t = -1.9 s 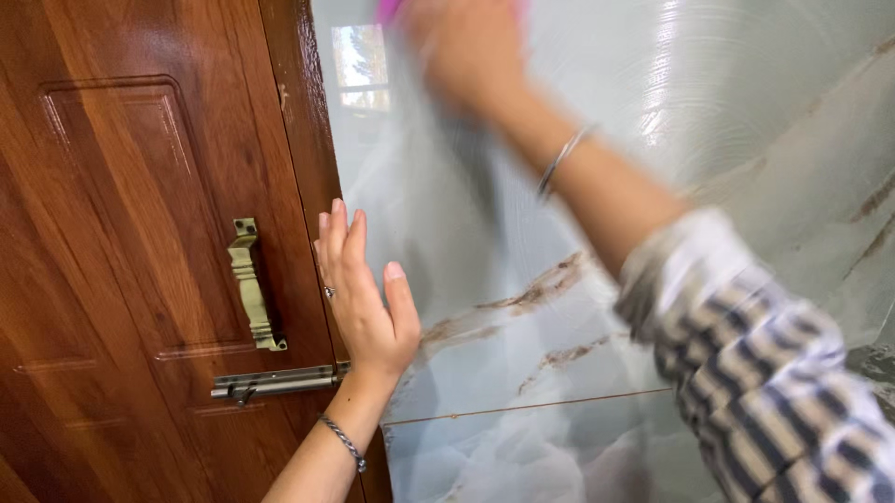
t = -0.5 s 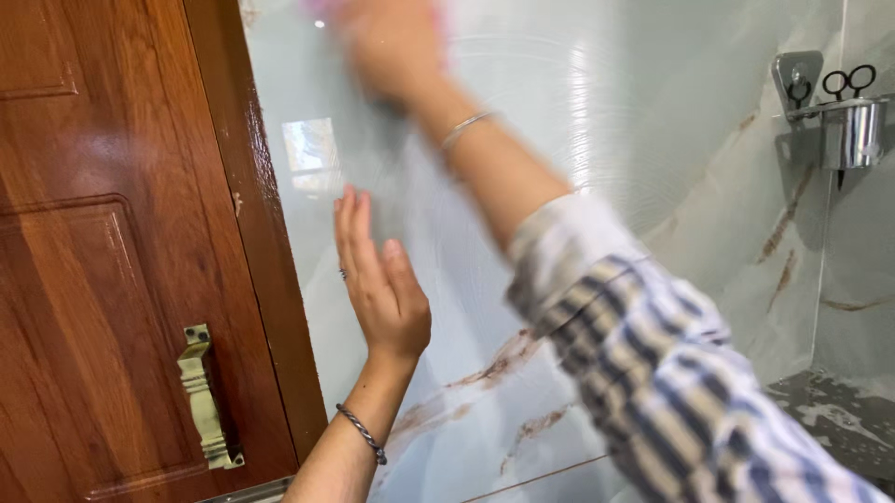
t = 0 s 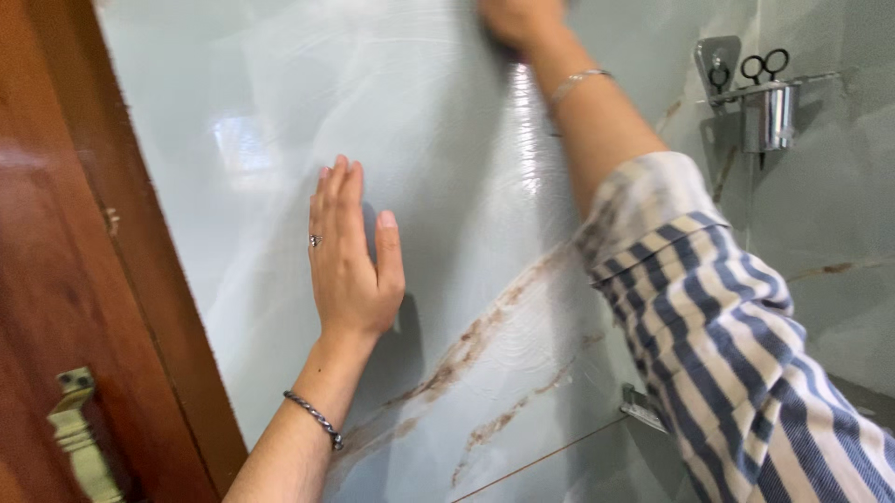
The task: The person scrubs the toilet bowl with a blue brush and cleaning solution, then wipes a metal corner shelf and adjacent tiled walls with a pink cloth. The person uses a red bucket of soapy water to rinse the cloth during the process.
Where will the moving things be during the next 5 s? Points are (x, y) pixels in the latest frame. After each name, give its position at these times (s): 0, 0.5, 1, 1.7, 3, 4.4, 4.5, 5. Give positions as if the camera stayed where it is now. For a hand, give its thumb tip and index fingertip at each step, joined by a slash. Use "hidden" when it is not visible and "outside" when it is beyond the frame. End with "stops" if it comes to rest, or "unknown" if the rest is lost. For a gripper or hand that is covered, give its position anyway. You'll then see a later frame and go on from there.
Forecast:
pink cloth: (491, 23) (644, 42) (736, 41) (661, 8) (341, 257) (551, 434) (496, 439) (515, 279)
left hand: (384, 218)/(351, 168) (447, 214)/(417, 170) (490, 205)/(471, 158) (539, 182)/(518, 135) (473, 229)/(433, 185) (342, 400)/(337, 357) (342, 401)/(337, 358) (202, 426)/(194, 379)

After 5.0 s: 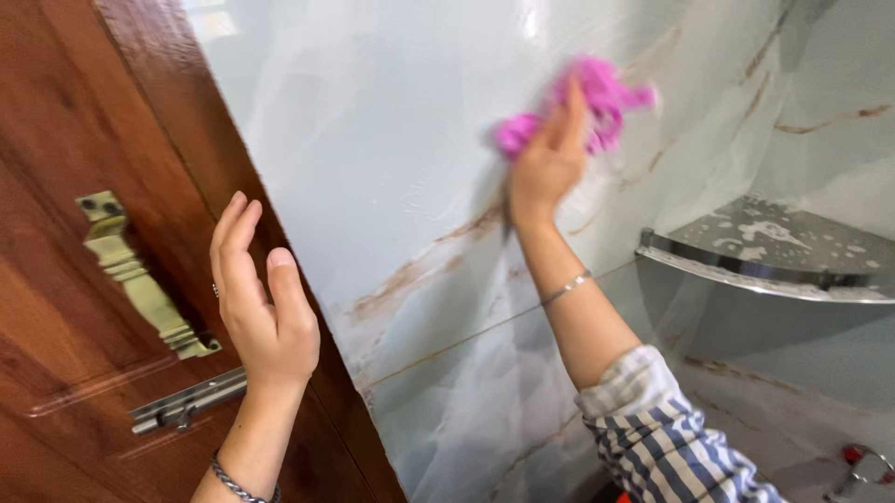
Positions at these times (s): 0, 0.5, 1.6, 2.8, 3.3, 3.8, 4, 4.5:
pink cloth: (585, 106) (367, 308) (512, 223) (512, 232) (550, 77) (678, 25) (664, 158) (766, 62)
left hand: (278, 251)/(255, 204) (227, 258)/(225, 214) (318, 259)/(327, 222) (490, 218)/(493, 226) (446, 194)/(438, 185) (399, 215)/(402, 191) (472, 190)/(478, 169) (574, 177)/(581, 160)
right hand: (552, 100)/(571, 71) (371, 339)/(321, 312) (512, 202)/(491, 200) (532, 197)/(517, 142) (550, 92)/(540, 53) (654, 40)/(699, 3) (655, 151)/(694, 134) (748, 58)/(778, 39)

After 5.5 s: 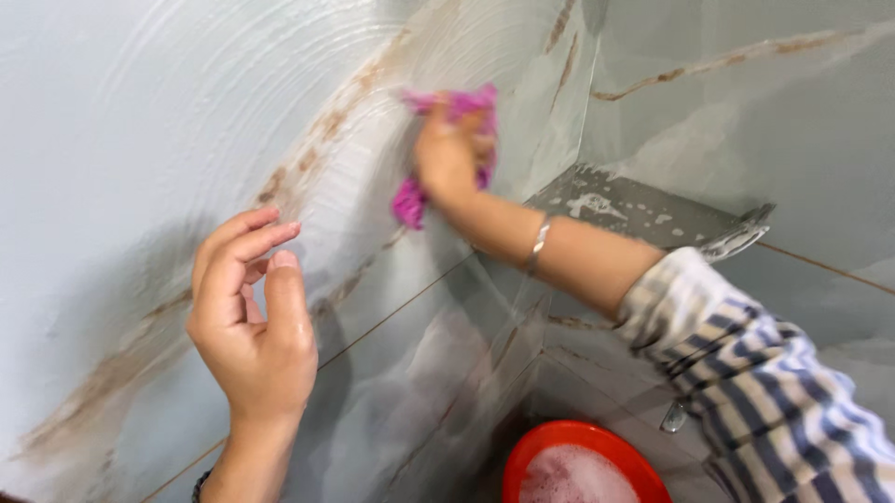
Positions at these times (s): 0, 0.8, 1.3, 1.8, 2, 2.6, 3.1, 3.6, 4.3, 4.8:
pink cloth: (453, 140) (460, 283) (270, 302) (193, 457) (187, 447) outside outside hidden (521, 164) (760, 166)
left hand: (282, 255)/(290, 234) (99, 451)/(115, 427) outside outside outside outside outside outside (363, 290)/(380, 281) (521, 287)/(533, 285)
right hand: (434, 105)/(485, 105) (448, 279)/(478, 267) (245, 325)/(233, 290) (182, 500)/(112, 498) (194, 479)/outside outside unknown

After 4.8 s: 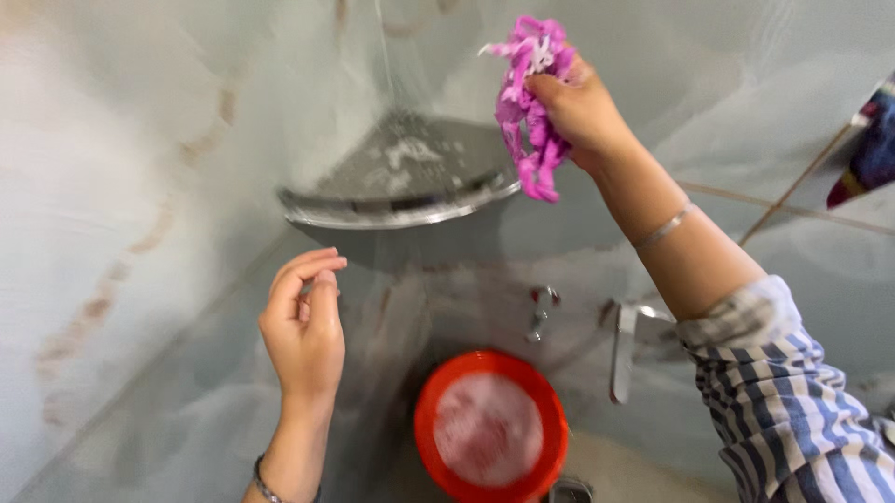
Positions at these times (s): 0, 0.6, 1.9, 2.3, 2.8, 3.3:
pink cloth: (533, 98) (504, 405) (481, 414) (497, 403) (526, 330) outside
left hand: (326, 273)/(339, 267) (414, 401)/(417, 397) (435, 456)/(439, 455) (423, 443)/(428, 439) (436, 395)/(443, 394) (492, 258)/(502, 257)
right hand: (526, 86)/(516, 64) (487, 386)/(490, 369) (482, 406)/(482, 404) (498, 394)/(494, 385) (528, 313)/(514, 299) outside

